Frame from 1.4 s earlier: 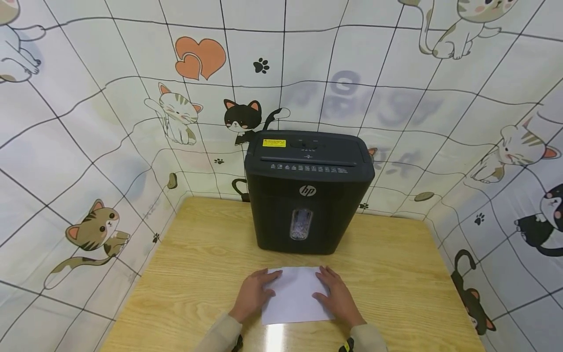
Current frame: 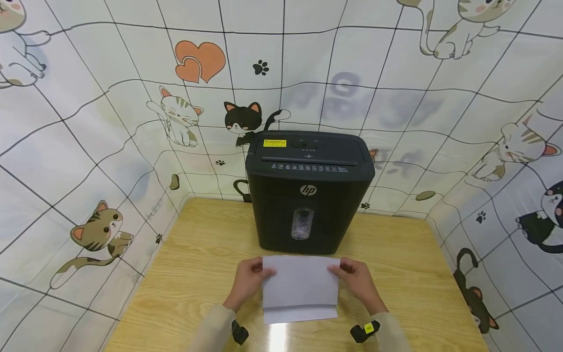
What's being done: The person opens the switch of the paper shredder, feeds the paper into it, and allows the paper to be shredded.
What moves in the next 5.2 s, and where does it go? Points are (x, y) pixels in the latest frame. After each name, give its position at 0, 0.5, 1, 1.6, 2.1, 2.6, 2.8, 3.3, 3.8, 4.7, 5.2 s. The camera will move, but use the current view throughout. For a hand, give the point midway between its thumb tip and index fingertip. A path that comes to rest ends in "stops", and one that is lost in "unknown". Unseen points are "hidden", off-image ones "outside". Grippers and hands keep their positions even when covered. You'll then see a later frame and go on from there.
blank white paper sheet: (301, 282) (303, 262) (304, 242) (307, 218) (310, 198) (313, 173) (314, 164) (316, 146) (316, 133) (313, 138) (312, 144)
left hand: (277, 270) (278, 252) (277, 233) (272, 211) (276, 190) (273, 163) (273, 152) (279, 130) (278, 120) (276, 128) (280, 129)
right hand: (336, 270) (335, 249) (339, 231) (349, 212) (351, 188) (356, 163) (358, 152) (361, 133) (360, 120) (353, 127) (351, 130)

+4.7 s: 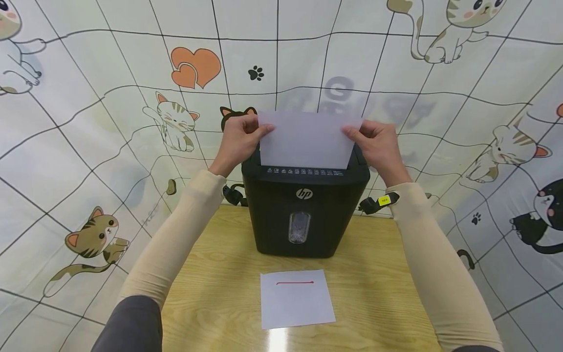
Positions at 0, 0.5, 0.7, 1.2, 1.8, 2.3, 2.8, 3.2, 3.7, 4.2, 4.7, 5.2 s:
blank white paper sheet: (308, 142) (307, 147) (307, 150) (305, 153) (306, 153) (305, 153) (304, 158) (303, 160) (301, 162) hidden hidden hidden
left hand: (271, 132) (276, 133) (276, 134) (275, 137) (274, 138) (273, 142) (271, 151) (272, 151) (273, 155) (275, 155) (273, 161) (267, 176)
right hand: (348, 131) (346, 133) (345, 136) (344, 139) (343, 139) (342, 141) (344, 156) (339, 156) (337, 157) (338, 159) (341, 166) (351, 178)

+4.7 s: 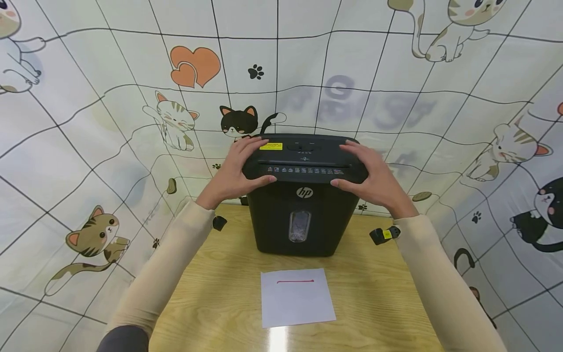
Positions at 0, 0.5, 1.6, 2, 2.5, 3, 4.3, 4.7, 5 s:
left hand: (273, 160) (267, 175) (253, 222) (260, 241) (269, 262) (275, 276) (278, 282) stops
right hand: (342, 165) (351, 177) (362, 217) (355, 238) (342, 260) (326, 270) (319, 279) stops

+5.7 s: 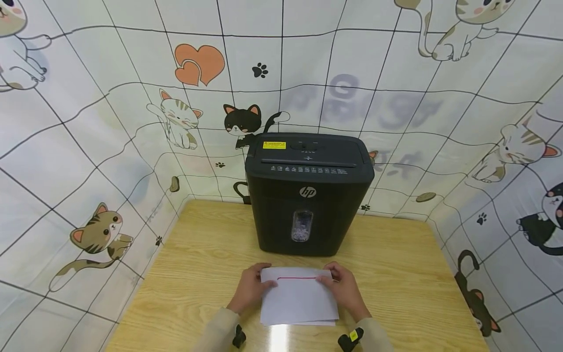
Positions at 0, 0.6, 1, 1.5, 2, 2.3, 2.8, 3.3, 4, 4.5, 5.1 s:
white paper sheet with red line: (299, 294) (300, 284) (301, 275) (303, 261) (304, 246) (305, 237) (308, 222) (310, 208) (316, 181) (318, 156) (316, 139)
left hand: (277, 273) (273, 273) (274, 264) (273, 250) (275, 233) (273, 226) (273, 212) (273, 197) (272, 170) (271, 142) (270, 124)
right hand: (324, 275) (328, 270) (331, 262) (336, 249) (339, 237) (343, 231) (354, 220) (356, 204) (362, 172) (365, 144) (362, 128)

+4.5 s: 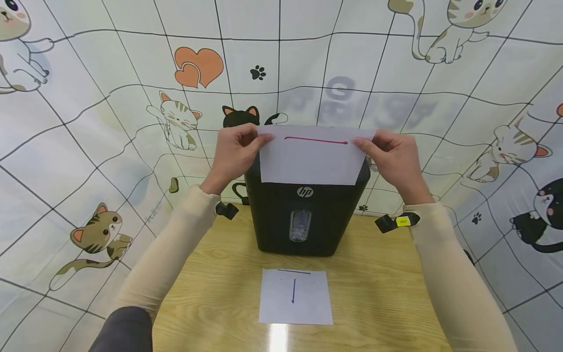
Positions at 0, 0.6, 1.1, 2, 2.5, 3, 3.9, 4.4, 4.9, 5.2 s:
white paper sheet with red line: (313, 155) (312, 139) (311, 136) (310, 144) (309, 147) (309, 149) stops
left hand: (268, 142) (267, 124) (271, 122) (273, 131) (275, 132) (277, 135) (275, 142) stops
right hand: (360, 144) (357, 128) (354, 126) (352, 133) (350, 137) (347, 140) stops

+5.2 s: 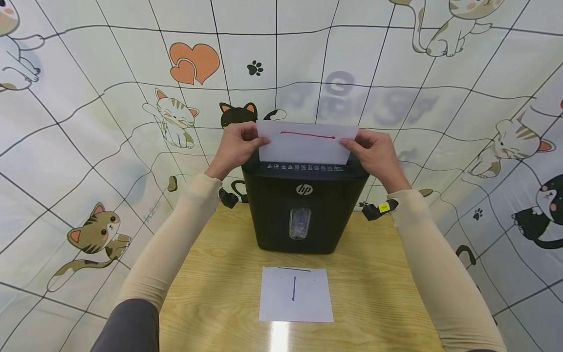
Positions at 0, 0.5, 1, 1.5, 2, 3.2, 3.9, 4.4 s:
left hand: (272, 139) (274, 140) (274, 148) (272, 149) (274, 152) (265, 155) (252, 179) (247, 202)
right hand: (345, 140) (347, 142) (348, 151) (344, 151) (344, 155) (351, 162) (364, 181) (369, 200)

